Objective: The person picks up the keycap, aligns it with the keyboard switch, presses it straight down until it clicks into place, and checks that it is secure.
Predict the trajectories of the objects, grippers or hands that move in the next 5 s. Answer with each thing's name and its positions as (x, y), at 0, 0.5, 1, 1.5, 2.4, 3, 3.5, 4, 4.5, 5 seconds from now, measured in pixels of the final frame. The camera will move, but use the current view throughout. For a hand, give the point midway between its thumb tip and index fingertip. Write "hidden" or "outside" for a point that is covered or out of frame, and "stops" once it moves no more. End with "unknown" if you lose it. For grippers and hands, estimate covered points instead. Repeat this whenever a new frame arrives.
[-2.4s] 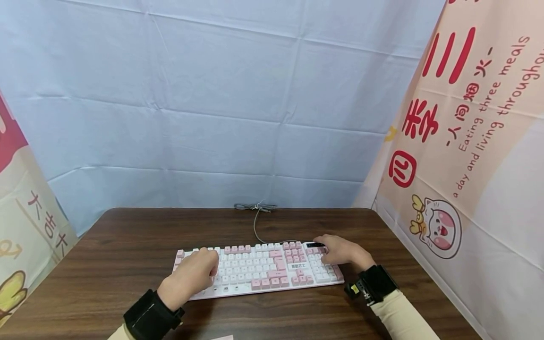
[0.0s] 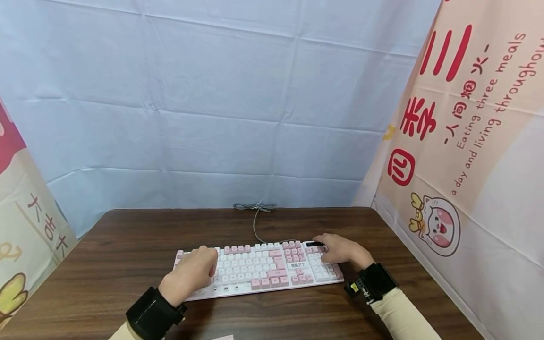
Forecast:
left hand: (215, 277) (215, 277) (217, 279) (218, 271) (213, 278) (213, 276) (220, 284) (232, 290) (234, 301) (231, 310)

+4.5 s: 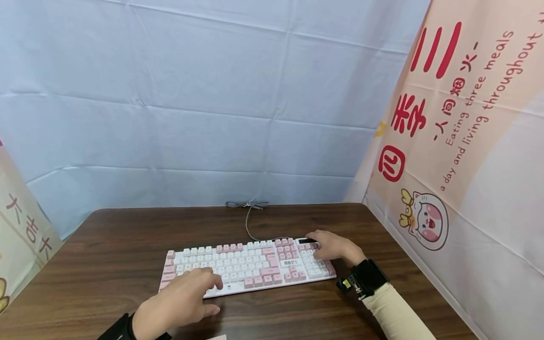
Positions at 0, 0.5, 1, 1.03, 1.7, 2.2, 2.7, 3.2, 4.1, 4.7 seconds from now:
pink spacebar keycap: (214, 338) (214, 338) (214, 338) (214, 338) (212, 338) (206, 336) (205, 329) (207, 313) (213, 294) (217, 286)
left hand: (226, 301) (224, 310) (222, 329) (222, 331) (219, 339) (215, 339) (206, 327) (210, 314) (219, 296) (225, 286)

